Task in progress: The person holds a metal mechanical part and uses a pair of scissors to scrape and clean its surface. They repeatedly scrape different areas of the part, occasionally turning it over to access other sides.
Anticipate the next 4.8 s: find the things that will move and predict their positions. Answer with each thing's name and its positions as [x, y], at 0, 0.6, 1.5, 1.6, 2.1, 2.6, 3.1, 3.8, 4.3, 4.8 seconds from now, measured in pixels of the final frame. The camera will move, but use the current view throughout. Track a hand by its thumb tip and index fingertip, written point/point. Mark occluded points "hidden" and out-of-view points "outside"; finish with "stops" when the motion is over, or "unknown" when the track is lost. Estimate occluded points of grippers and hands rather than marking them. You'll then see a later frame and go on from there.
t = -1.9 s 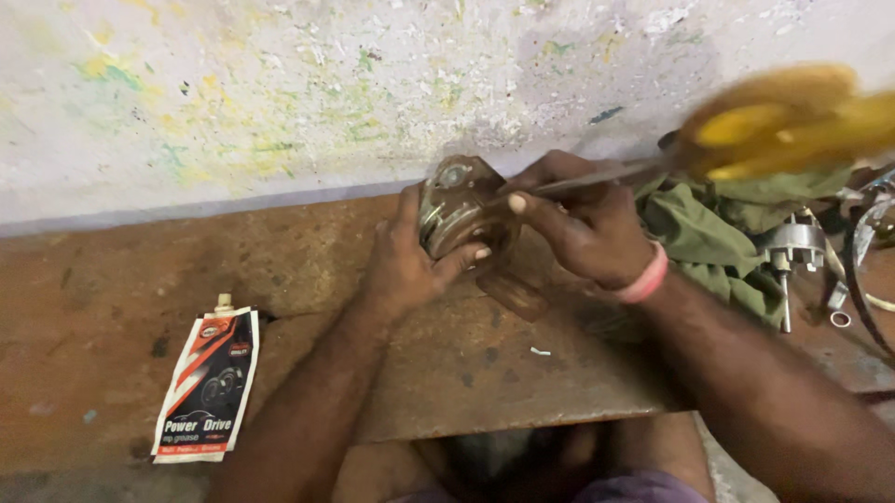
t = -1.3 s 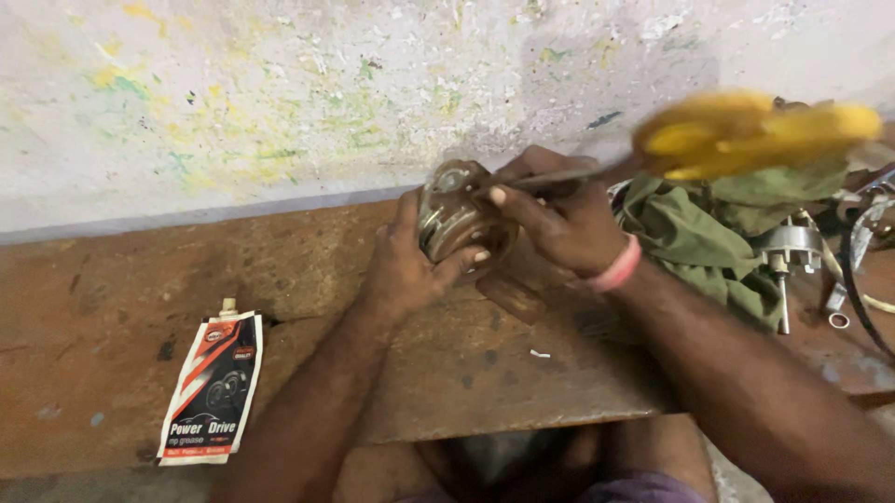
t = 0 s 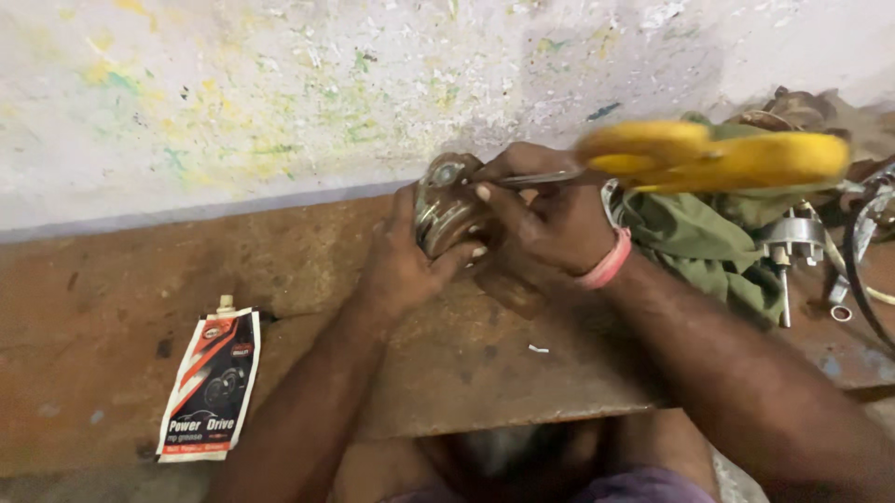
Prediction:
rusty metal motor cover: [454, 208] [449, 238] [428, 200] [434, 201] [450, 202] [454, 205] [456, 212] [462, 220] [468, 214] [459, 198]
yellow-handled scissors: [615, 168] [558, 109] [540, 200] [537, 200] [504, 167] stops
brown sandpaper piece with green back: [509, 292] [509, 292] [509, 292] [509, 292] [500, 272] [488, 236] [471, 190] [463, 217] [462, 222] [436, 251]
left hand: [476, 246]/[432, 174] [467, 260]/[424, 210] [442, 228]/[403, 183] [446, 232]/[412, 189] [463, 241]/[430, 208] [472, 244]/[443, 195] [484, 252]/[455, 200] [487, 260]/[453, 201] [486, 259]/[455, 218] [471, 264]/[451, 210]
right hand: [490, 192]/[489, 188] [554, 187]/[546, 171] [555, 228]/[558, 212] [536, 230]/[552, 210] [501, 287]/[487, 274] [527, 176]/[518, 176] [502, 203]/[486, 184] [506, 228]/[475, 213] [477, 235]/[457, 216] [487, 259]/[468, 239]

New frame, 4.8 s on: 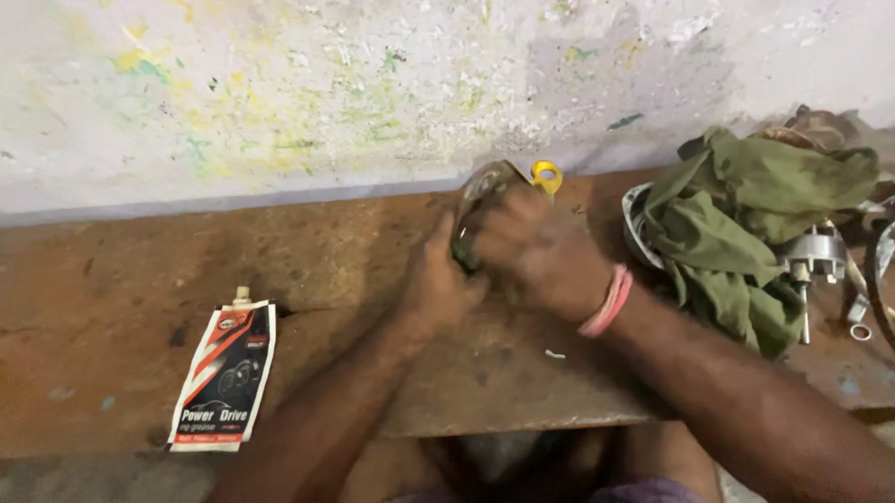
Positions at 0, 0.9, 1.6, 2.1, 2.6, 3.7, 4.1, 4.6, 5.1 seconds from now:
rusty metal motor cover: [482, 203] [483, 217] [488, 213] [481, 213] [483, 204] [489, 203] [485, 211] [485, 221] [489, 200]
brown sandpaper piece with green back: [463, 254] [476, 233] [521, 191] [470, 244] [484, 212] [486, 213] [471, 247] [516, 202] [485, 212]
right hand: [511, 265]/[493, 244] [515, 253]/[491, 237] [521, 199]/[512, 189] [503, 261]/[489, 248] [507, 271]/[487, 259] [509, 279]/[491, 269] [506, 268]/[487, 256] [511, 220]/[511, 215] [501, 278]/[484, 259]

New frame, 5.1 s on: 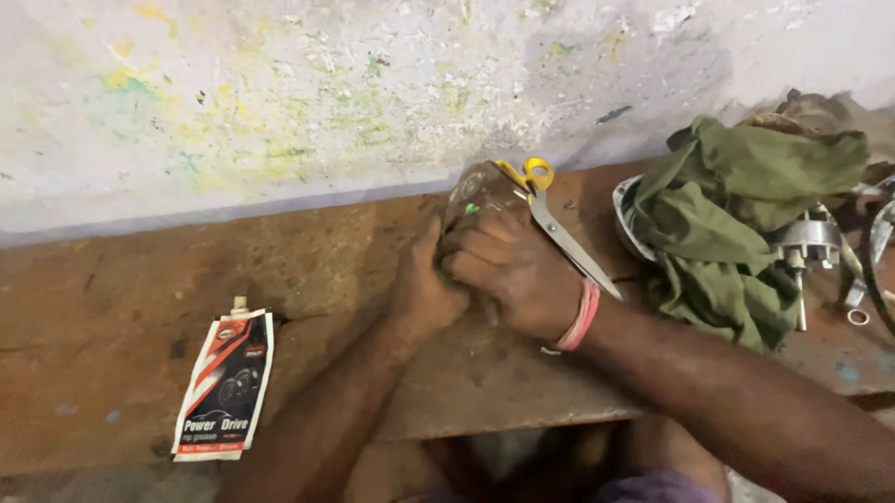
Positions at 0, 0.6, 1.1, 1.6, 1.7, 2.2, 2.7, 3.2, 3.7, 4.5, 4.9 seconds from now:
rusty metal motor cover: [474, 200] [473, 222] [473, 207] [476, 216] [471, 223] [497, 221] [477, 214] stops
brown sandpaper piece with green back: [470, 212] [487, 217] [471, 221] [502, 189] [498, 193] [571, 155] [550, 165] [494, 194] [491, 215] [478, 224] [481, 221]
left hand: [489, 262]/[471, 211] [493, 260]/[465, 210] [484, 268]/[468, 216] [493, 262]/[462, 220] [494, 261]/[467, 215] [488, 279]/[479, 236] [500, 260]/[460, 202] [502, 269]/[466, 215] [488, 270]/[461, 223] [480, 266]/[466, 224] [489, 270]/[469, 221]
right hand: [489, 277]/[470, 260] [507, 233]/[492, 231] [501, 283]/[475, 262] [512, 201]/[494, 197] [519, 195]/[513, 190] [581, 151]/[576, 159] [564, 161]/[562, 164] [501, 205]/[497, 193] [500, 228]/[489, 217] [504, 260]/[475, 249] [503, 248]/[484, 241]

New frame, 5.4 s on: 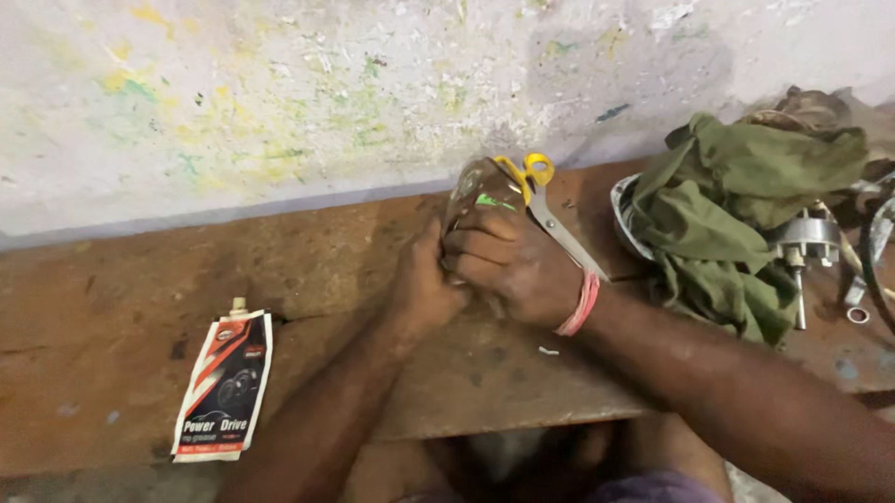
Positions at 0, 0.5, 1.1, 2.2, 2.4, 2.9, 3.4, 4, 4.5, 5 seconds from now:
rusty metal motor cover: [477, 197] [475, 214] [481, 198] [482, 196] [479, 214] [473, 209] [477, 215] [477, 212] [492, 234] [495, 238]
brown sandpaper piece with green back: [491, 204] [499, 200] [497, 212] [494, 210] [506, 192] [490, 208] [499, 196] [494, 205] [598, 157] [576, 169]
left hand: [480, 268]/[469, 219] [488, 269]/[466, 229] [481, 271]/[472, 225] [479, 280]/[465, 234] [492, 266]/[467, 230] [476, 272]/[472, 220] [489, 273]/[473, 224] [485, 270]/[473, 229] [490, 268]/[467, 238] [485, 276]/[476, 238]
right hand: [486, 282]/[474, 266] [495, 244]/[489, 244] [486, 280]/[470, 266] [492, 286]/[472, 271] [503, 211]/[496, 203] [492, 287]/[478, 275] [492, 263]/[477, 256] [490, 266]/[477, 267] [608, 127]/[599, 149] [584, 136]/[577, 153]

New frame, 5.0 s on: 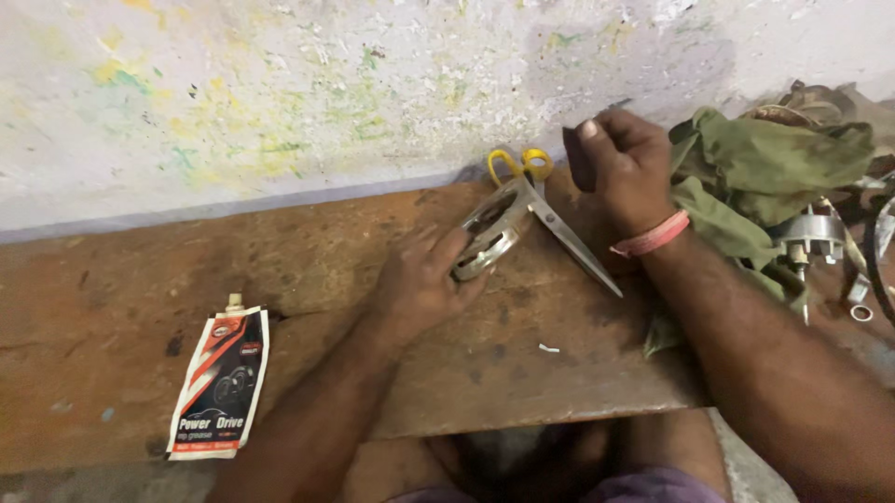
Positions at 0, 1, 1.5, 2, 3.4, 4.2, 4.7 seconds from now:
rusty metal motor cover: [495, 229] [492, 216] [476, 191] [486, 201] [472, 210] [468, 206] [465, 208]
brown sandpaper piece with green back: [578, 158] [568, 181] [516, 162] [510, 178] [477, 214] [581, 158] [521, 327]
left hand: [484, 268]/[475, 230] [472, 265]/[460, 201] [474, 237]/[463, 194] [483, 253]/[489, 241] [488, 268]/[469, 235] [487, 256]/[463, 217] [483, 256]/[442, 190]
right hand: [585, 124]/[578, 142] [569, 155]/[567, 173] [526, 180]/[527, 164] [517, 195]/[514, 173] [494, 230]/[483, 223] [564, 153]/[573, 178] [557, 228]/[561, 212]

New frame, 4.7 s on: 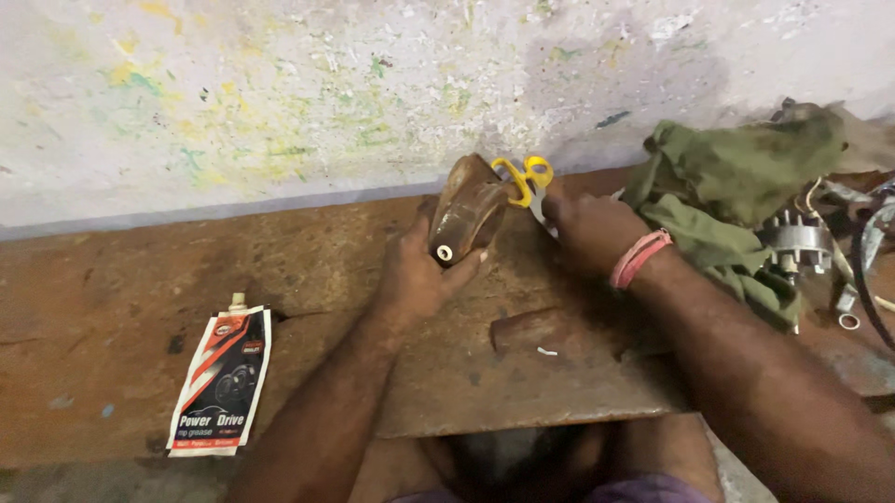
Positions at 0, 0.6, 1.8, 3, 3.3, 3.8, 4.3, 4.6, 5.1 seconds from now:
rusty metal motor cover: [468, 210] [488, 224] [484, 222] [483, 213] stops
yellow-handled scissors: [538, 207] [671, 64] [646, 275] [646, 242] [647, 241] [651, 212] [667, 201] [673, 202] [632, 271]
left hand: [485, 257]/[446, 191] [497, 263]/[468, 227] [485, 261]/[471, 238] [488, 256]/[466, 235] [485, 256]/[471, 227] [485, 258]/[475, 226] [489, 258]/[475, 229] stops
right hand: [557, 232]/[561, 216] [624, 128]/[619, 118] [518, 256]/[508, 235] [504, 210]/[519, 212] [503, 212]/[518, 211] [514, 207]/[526, 213] [519, 208]/[528, 214] [516, 207]/[526, 214] [507, 222]/[517, 214]

